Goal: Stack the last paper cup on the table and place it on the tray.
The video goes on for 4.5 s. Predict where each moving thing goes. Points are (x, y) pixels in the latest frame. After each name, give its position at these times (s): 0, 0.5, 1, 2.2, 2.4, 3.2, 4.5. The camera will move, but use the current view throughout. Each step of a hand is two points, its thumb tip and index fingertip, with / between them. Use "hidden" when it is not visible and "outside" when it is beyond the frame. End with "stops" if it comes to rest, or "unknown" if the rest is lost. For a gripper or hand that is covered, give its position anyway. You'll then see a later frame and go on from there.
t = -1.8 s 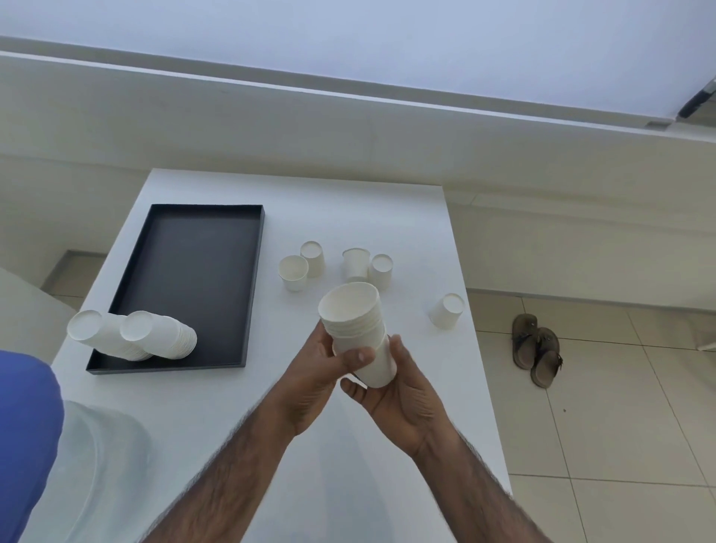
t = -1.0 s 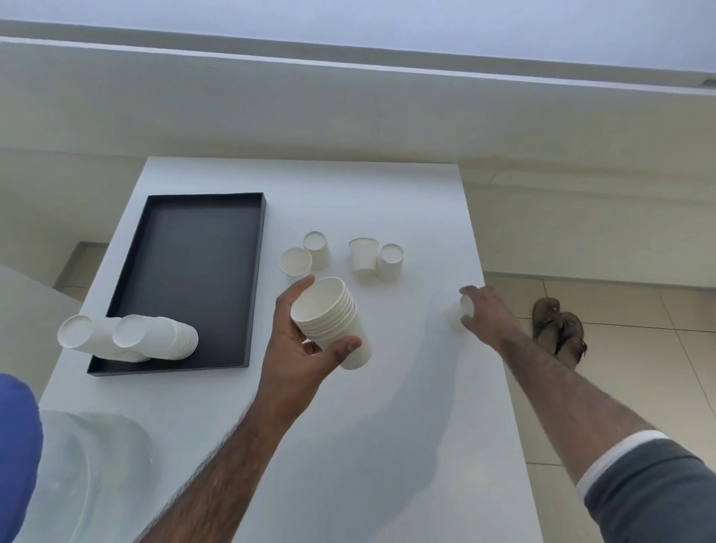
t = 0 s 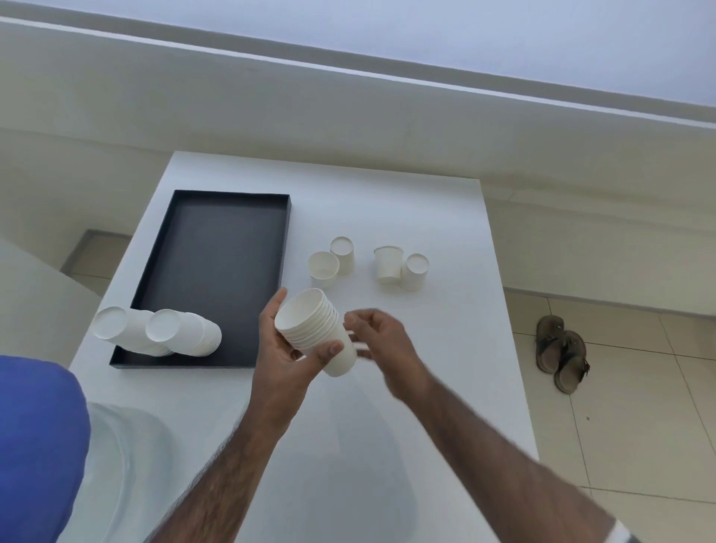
stack of white paper cups: (317, 330) (259, 330) (289, 323) (451, 329) (441, 303) (471, 338) (462, 325)
white paper cup: (323, 270) (315, 271) (310, 286) hidden hidden hidden hidden
white paper cup: (342, 253) (342, 253) (342, 253) (346, 273) (361, 299) hidden hidden
white paper cup: (388, 263) (388, 263) (388, 263) (388, 263) (388, 263) (388, 263) (430, 332)
left hand: (341, 348)/(291, 292) (295, 347)/(271, 314) (321, 350)/(298, 304) (342, 259)/(334, 255) (345, 288)/(354, 293) (403, 285)/(381, 237) (448, 359)/(447, 314)
right hand: (346, 317)/(346, 320) (329, 280)/(325, 275) (331, 299)/(342, 297) (460, 325)/(468, 315) (446, 297)/(465, 286) (471, 338)/(486, 324) (456, 323)/(483, 299)

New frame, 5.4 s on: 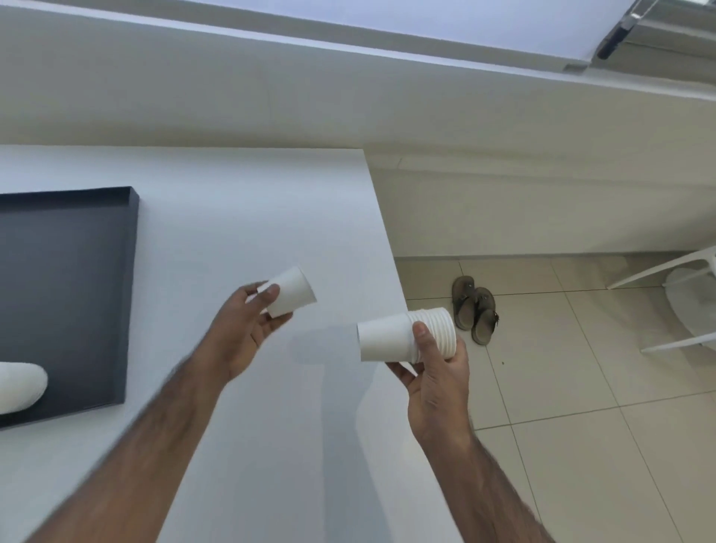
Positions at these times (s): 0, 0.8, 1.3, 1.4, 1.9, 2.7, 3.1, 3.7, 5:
stack of white paper cups: (407, 337) (104, 379) (38, 382) (54, 377) (42, 369) (32, 381) stops
left hand: (274, 289)/(274, 286) (23, 422)/(1, 382) outside (8, 392)/outside (18, 396)/outside outside outside outside outside
right hand: (416, 329)/(432, 319) (54, 408)/(113, 347) (29, 377)/(30, 395) (43, 370)/(36, 390) (88, 380)/(102, 387) outside outside outside outside

